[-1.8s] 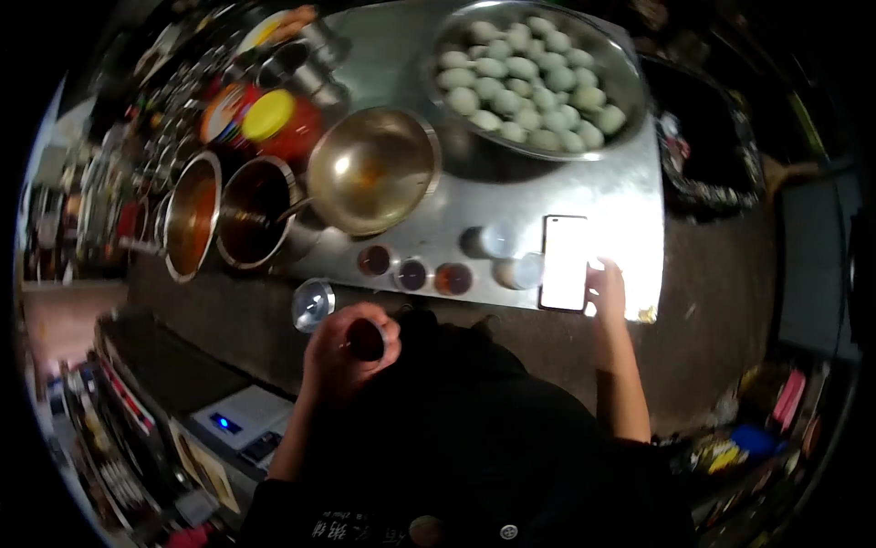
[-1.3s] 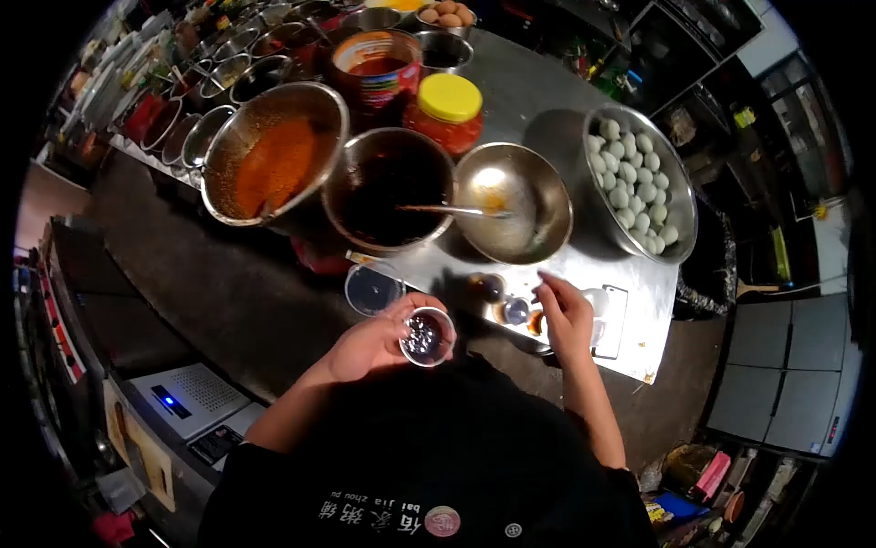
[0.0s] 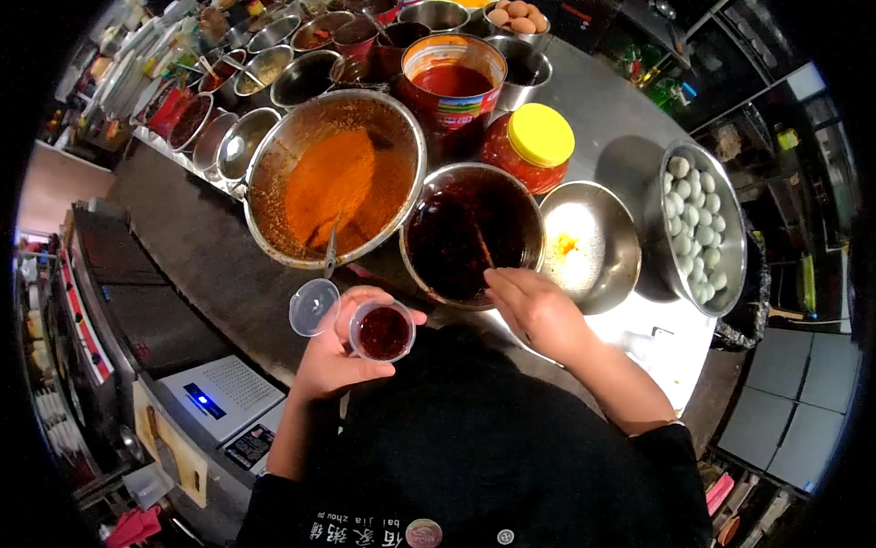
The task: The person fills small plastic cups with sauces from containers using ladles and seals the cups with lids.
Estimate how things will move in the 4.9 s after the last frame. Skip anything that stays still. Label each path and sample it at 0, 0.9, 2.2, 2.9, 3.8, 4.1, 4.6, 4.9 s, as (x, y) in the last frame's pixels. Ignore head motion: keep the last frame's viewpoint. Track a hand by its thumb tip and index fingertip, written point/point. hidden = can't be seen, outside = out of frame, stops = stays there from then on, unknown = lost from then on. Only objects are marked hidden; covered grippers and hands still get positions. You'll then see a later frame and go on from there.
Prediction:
small plastic cup with hinged lid: (382, 332) hidden (348, 324) (381, 292) (411, 249) (327, 262) (161, 242) (135, 248)
chili-stained long ladle: (485, 249) (496, 289) (493, 278) (527, 268) (562, 260) (523, 266) (522, 247) (522, 247)
right hand: (496, 300)/(492, 277) (520, 290)/(507, 288) (534, 300)/(521, 292) (590, 290)/(571, 283) (630, 304)/(612, 297) (548, 271)/(539, 270) (214, 214)/(216, 201) (241, 200)/(247, 184)

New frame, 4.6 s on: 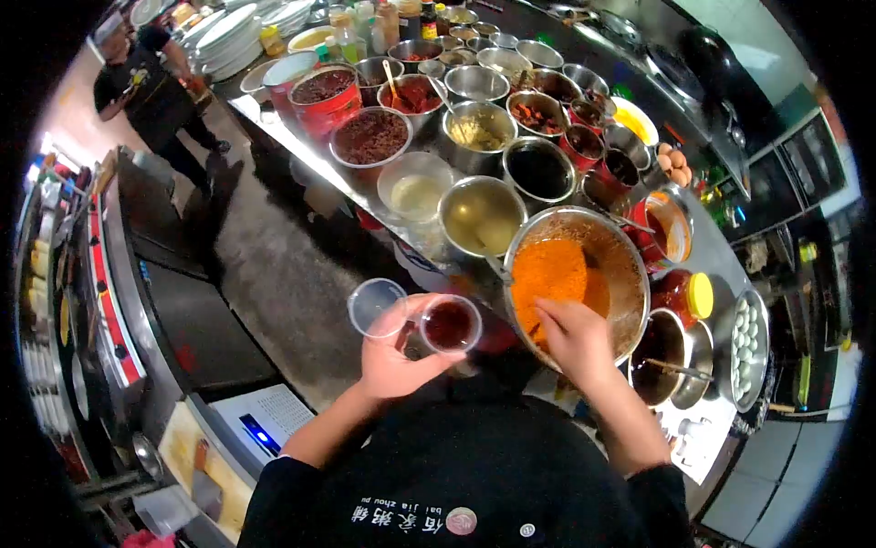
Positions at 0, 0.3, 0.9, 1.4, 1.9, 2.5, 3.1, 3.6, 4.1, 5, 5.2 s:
small plastic cup with hinged lid: (449, 325) (356, 304) (390, 228) (425, 187) (457, 184) (479, 171) (450, 149) (463, 157) (496, 168) (504, 157) (503, 157)
shiny steel ladle: (493, 260) (487, 255) (509, 204) (525, 191) (519, 168) (534, 164) (564, 159) (569, 167) (546, 148) (630, 193) (621, 191)
left hand: (456, 358)/(443, 302) (368, 333)/(349, 282) (401, 253)/(387, 211) (423, 206)/(426, 172) (450, 203)/(455, 168) (477, 187)/(479, 161) (452, 167)/(452, 136) (463, 174)/(462, 145) (495, 183)/(494, 157) (504, 176)/(505, 147) (504, 176)/(505, 147)
right hand: (542, 319)/(544, 305) (497, 286)/(505, 271) (527, 209)/(523, 208) (553, 213)/(549, 211) (571, 194)/(562, 201) (577, 215)/(578, 206) (571, 196)/(574, 185) (587, 188)/(584, 186) (577, 193)/(574, 183) (636, 211)/(636, 212) (632, 184)/(631, 197)

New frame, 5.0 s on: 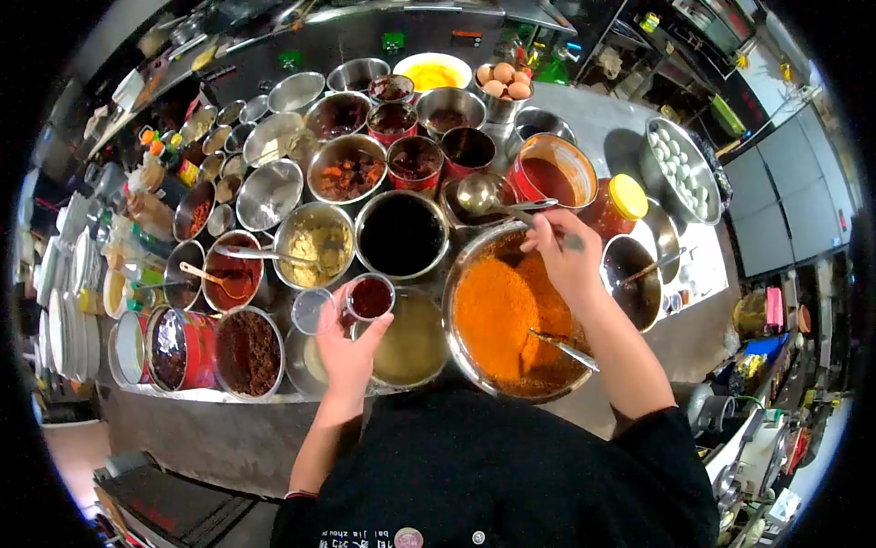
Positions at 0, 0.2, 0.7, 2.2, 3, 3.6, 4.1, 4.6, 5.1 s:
small plastic cup with hinged lid: (370, 297) (369, 299) (363, 308) (401, 281) (374, 339) (425, 420) (605, 440) (673, 442) (704, 383)
shiny steel ladle: (517, 214) (500, 201) (496, 197) (461, 316) (481, 225) (490, 276) hidden hidden hidden
left hand: (388, 317)/(360, 283) (388, 318)/(359, 284) (383, 329)/(352, 294) (417, 306)/(386, 267) (386, 371)/(340, 296) (416, 438)/(427, 403) (600, 458)/(603, 416) (676, 441)/(678, 425) (711, 368)/(703, 372)
right hand: (535, 223)/(536, 221) (503, 181)/(510, 191) (497, 176)/(502, 186) (514, 379)/(504, 369) (492, 214)/(507, 213) (433, 424)/(429, 392) (618, 436)/(615, 418) (685, 432)/(676, 426) (711, 376)/(706, 373)

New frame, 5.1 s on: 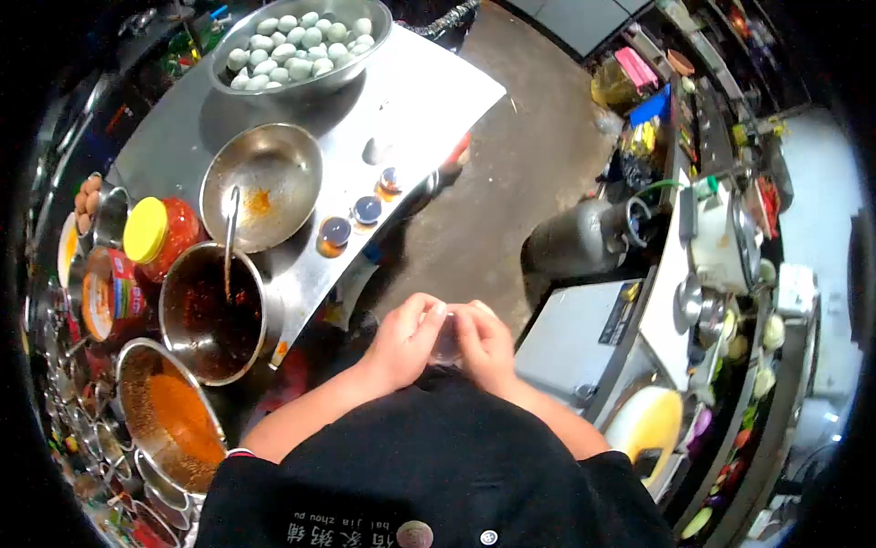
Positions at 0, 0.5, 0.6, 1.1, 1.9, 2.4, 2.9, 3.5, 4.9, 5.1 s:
small plastic cup with hinged lid: (446, 337) (442, 217) (448, 203) (456, 181) (437, 199) (427, 204) (424, 202) (402, 167) (395, 172) (395, 172)
left hand: (439, 308)/(441, 313) (425, 176)/(428, 202) (428, 163)/(437, 189) (428, 155)/(437, 171) (403, 171)/(421, 187) (393, 190)/(405, 202) (394, 194)/(402, 197) (392, 196)/(399, 200) (404, 192)/(402, 189) (408, 189)/(404, 186)
right hand: (457, 315)/(447, 310) (440, 222)/(446, 232) (451, 210)/(465, 218) (443, 154)/(458, 171) (442, 187)/(449, 197) (450, 207)/(408, 167) (439, 203)/(408, 167) (414, 176)/(394, 141) (429, 131)/(426, 96) (428, 144)/(421, 110)

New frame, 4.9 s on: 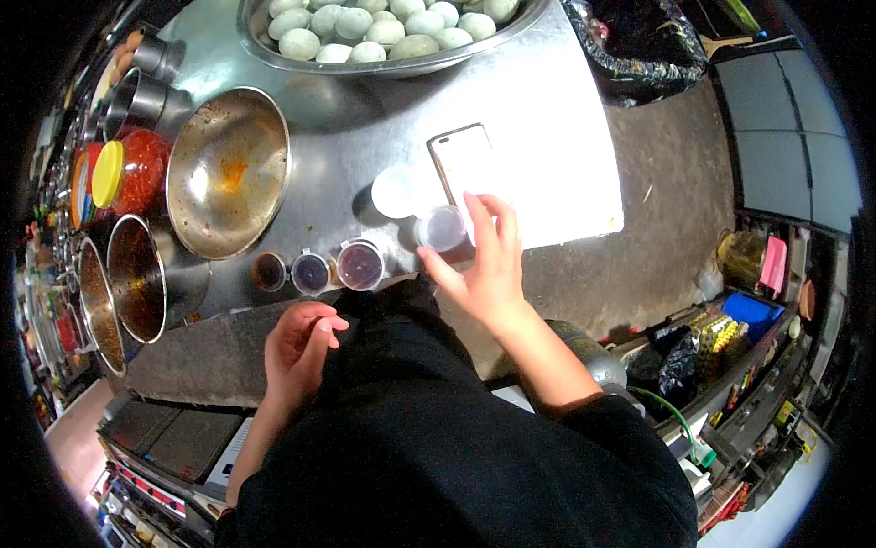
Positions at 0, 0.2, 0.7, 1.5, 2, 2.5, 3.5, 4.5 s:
chili-stained long ladle: (154, 241) (154, 241) (154, 241) (154, 241) (154, 241) (154, 241) (154, 241) (131, 378)
small plastic cup with hinged lid: (441, 227) (439, 229) (441, 233) (431, 227) (427, 226) (334, 304) (185, 414) (144, 414)
left hand: (326, 322)/(331, 311) (332, 321)/(335, 311) (334, 323)/(339, 314) (342, 329)/(344, 321) (343, 326)/(346, 318) (323, 311)/(351, 308) (155, 438)/(176, 385) (133, 436)/(134, 395)
right hand: (438, 247)/(473, 195) (431, 255)/(463, 200) (431, 252)/(459, 206) (415, 246)/(442, 187) (415, 246)/(446, 183) (417, 314)/(408, 272) (178, 272)/(195, 225) (137, 411)/(122, 401)

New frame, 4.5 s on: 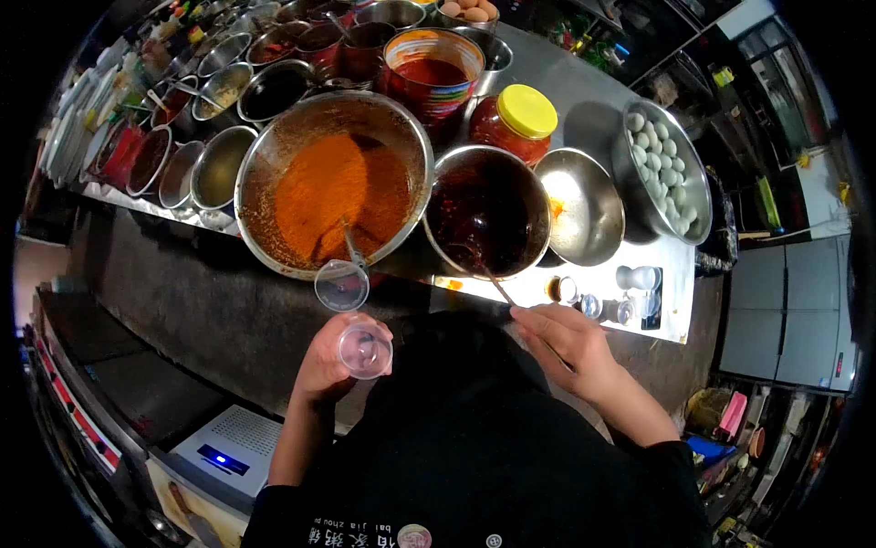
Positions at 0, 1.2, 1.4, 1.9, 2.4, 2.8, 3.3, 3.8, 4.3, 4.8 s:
chili-stained long ladle: (504, 295) (572, 236) (612, 229) (602, 268) (594, 253) (595, 250) (599, 264) (611, 274) (608, 241) (579, 267)
small plastic cup with hinged lid: (364, 349) (433, 287) (480, 244) (504, 216) (496, 208) (495, 216) (493, 224) (509, 224) (523, 233) (518, 274)
left hand: (342, 373)/(371, 314) (448, 323)/(427, 255) (503, 276)/(476, 222) (520, 234)/(493, 203) (514, 229)/(487, 189) (516, 241)/(486, 197) (514, 248)/(482, 198) (529, 252)/(496, 198) (542, 265)/(513, 206) (537, 299)/(493, 251)
right hand: (527, 333)/(522, 311) (634, 256)/(619, 253) (688, 265)/(673, 258) (646, 343)/(656, 319) (644, 344)/(654, 320) (679, 317)/(670, 297) (670, 359)/(676, 332) (679, 355)/(669, 333) (684, 294)/(667, 287) (598, 292)/(591, 262)

